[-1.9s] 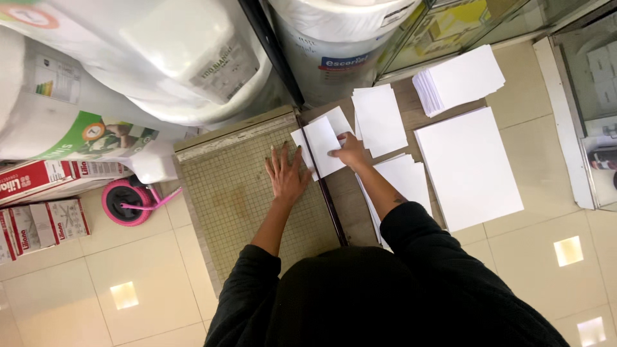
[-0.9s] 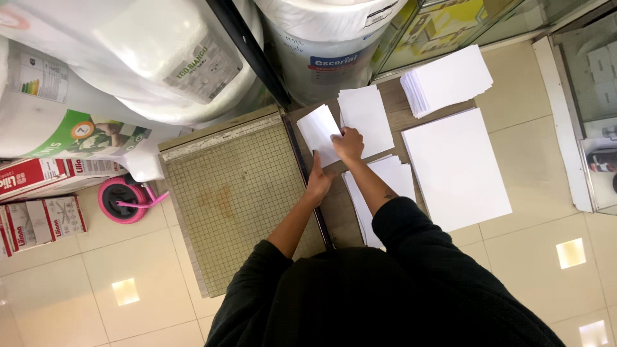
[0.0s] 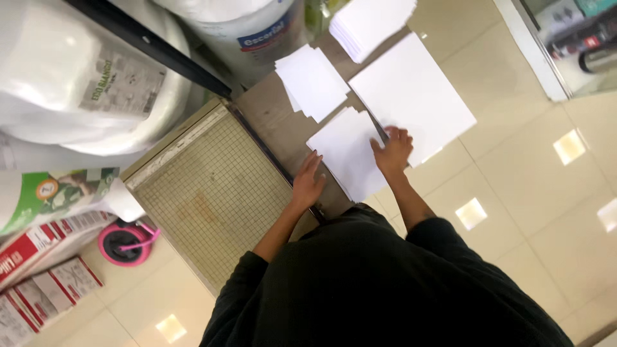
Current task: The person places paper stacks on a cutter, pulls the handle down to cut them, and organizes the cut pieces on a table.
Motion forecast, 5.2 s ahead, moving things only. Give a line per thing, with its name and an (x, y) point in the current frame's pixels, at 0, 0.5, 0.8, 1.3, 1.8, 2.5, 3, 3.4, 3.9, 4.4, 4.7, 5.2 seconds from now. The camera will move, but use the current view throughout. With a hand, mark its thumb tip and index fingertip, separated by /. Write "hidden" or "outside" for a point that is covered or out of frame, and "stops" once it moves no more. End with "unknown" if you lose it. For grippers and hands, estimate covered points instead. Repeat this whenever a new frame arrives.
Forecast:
left hand: (323, 174)/(322, 155) (303, 195)/(310, 182) (299, 204)/(306, 192) (296, 215)/(303, 204) (292, 217)/(300, 206) (294, 217)/(300, 206) (292, 216)/(298, 205) (292, 219)/(299, 208) (290, 217)/(297, 206) (291, 217)/(297, 206) (290, 217)/(297, 205) (300, 215)/(308, 204)
right hand: (371, 141)/(385, 130) (380, 180)/(403, 162) (383, 174)/(407, 170) (395, 179)/(396, 176) (395, 177)/(409, 168) (390, 179)/(405, 176) (389, 178)/(404, 172) (390, 176)/(404, 171) (387, 176)/(399, 173) (387, 175)/(400, 172) (388, 175)/(405, 172) (396, 179)/(398, 175)

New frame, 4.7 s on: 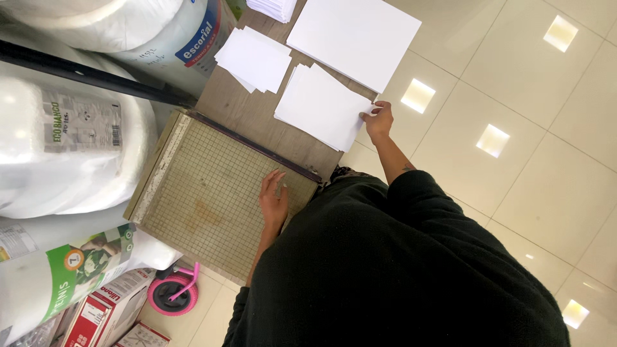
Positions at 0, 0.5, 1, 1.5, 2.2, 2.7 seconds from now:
thin stack of white sheets: (323, 106) (328, 106) (327, 106) (310, 116) (217, 185) (223, 150)
left hand: (282, 185)/(283, 171) (290, 179)/(292, 166) (301, 174)/(302, 161) (256, 183)/(249, 173) (212, 230)/(211, 226) (207, 190)/(209, 187)
right hand: (363, 114)/(378, 103) (369, 111)/(370, 107) (374, 109)/(377, 107) (357, 104)/(359, 102) (256, 152)/(252, 144) (246, 131)/(249, 123)

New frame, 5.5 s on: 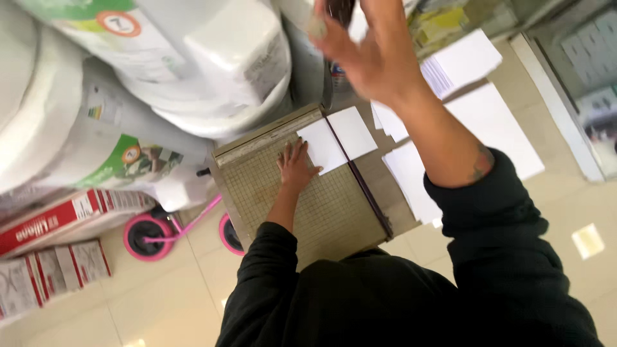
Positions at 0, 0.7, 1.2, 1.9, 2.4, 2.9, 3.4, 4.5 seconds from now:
black paper cutter blade arm: (334, 34) (368, 190) (376, 195) (294, 42) (294, 52) stops
thin stack of white sheets: (333, 142) (327, 144) (320, 144) (314, 145) (333, 144) (388, 113) (390, 110) hidden
cut white paper piece: hidden hidden (350, 126) (350, 126) (350, 126) (350, 126) (342, 125) (376, 102)
left hand: (321, 167)/(306, 143) (316, 170)/(302, 143) (314, 170)/(299, 141) (313, 167)/(298, 141) (336, 165)/(317, 141) (381, 145)/(360, 128) (370, 140)/(349, 138) (390, 142)/(366, 127)
right hand: (314, 17)/(323, 15) (410, 282)/(418, 281) (414, 281)/(418, 276) (267, 3)/outside (336, 138)/(345, 125) (399, 110)/(406, 99) (343, 130)/(353, 116) (384, 109)/(389, 88)

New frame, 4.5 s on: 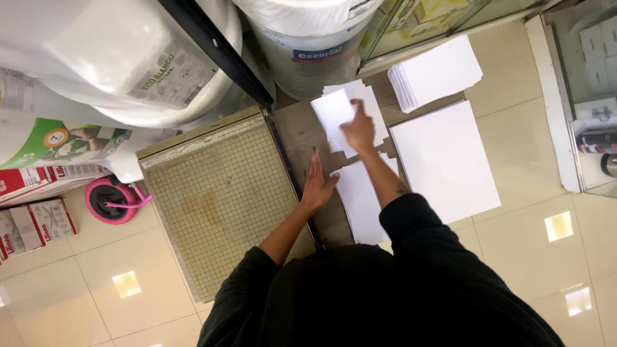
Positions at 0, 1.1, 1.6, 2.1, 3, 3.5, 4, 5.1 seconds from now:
thin stack of white sheets: hidden (375, 202) (372, 199) (352, 209) (248, 181) (272, 150) (265, 151) (261, 153)
left hand: (338, 173)/(317, 148) (326, 238)/(330, 222) (302, 252)/(308, 239) (286, 246)/(284, 224) (217, 213)/(213, 202) (243, 181)/(230, 155) stops
right hand: (342, 127)/(351, 102) (383, 238)/(425, 235) (389, 236)/(405, 234) (381, 244)/(386, 238) (291, 183)/(297, 174) (313, 149)/(316, 139) (309, 125)/(313, 115) unknown

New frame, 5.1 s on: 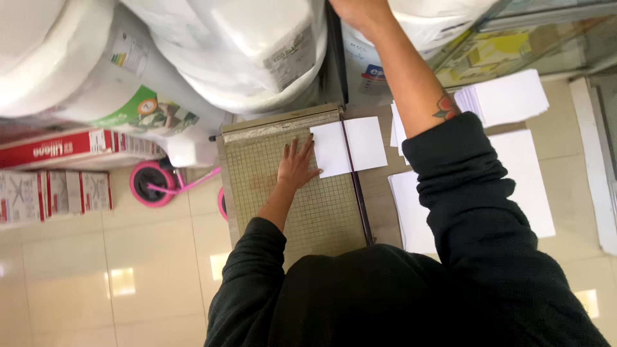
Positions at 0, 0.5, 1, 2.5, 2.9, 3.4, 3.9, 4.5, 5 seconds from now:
black paper cutter blade arm: hidden (347, 149) (356, 230) hidden (330, 16) stops
thin stack of white sheets: (347, 147) (343, 150) (340, 154) (326, 151) (335, 154) (361, 141) (355, 137) (398, 132) hidden
left hand: (322, 171)/(312, 144) (319, 173)/(312, 142) (316, 176)/(308, 148) (316, 173)/(308, 144) (329, 176)/(316, 150) (371, 162)/(349, 146) (366, 154)/(348, 149) (381, 134)/(365, 133) (373, 120)/(372, 128)

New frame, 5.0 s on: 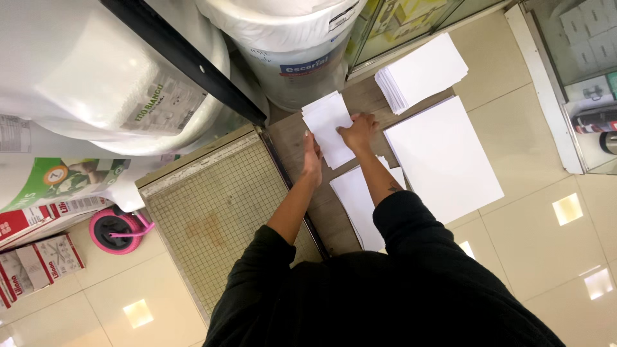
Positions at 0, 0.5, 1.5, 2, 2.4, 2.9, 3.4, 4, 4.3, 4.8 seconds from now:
pile of cut white paper: (331, 129) (330, 128) (333, 129) (348, 133) (346, 134) (321, 131) (321, 129) (325, 130) (344, 136) (316, 131)
left hand: (305, 131)/(311, 134) (310, 126)/(313, 130) (324, 136)/(296, 128) (324, 146)/(325, 132) (322, 148)/(320, 135) (322, 154)/(304, 140) (323, 154)/(303, 138) (320, 148)/(303, 138) (317, 149)/(317, 139) (309, 153)/(302, 145)
right hand: (339, 129)/(353, 120) (336, 130)/(350, 116) (339, 129)/(345, 111) (352, 134)/(354, 120) (353, 137)/(359, 122) (333, 135)/(344, 122) (328, 131)/(343, 119) (334, 140)/(336, 126) (348, 141)/(347, 129) (331, 135)/(339, 120)

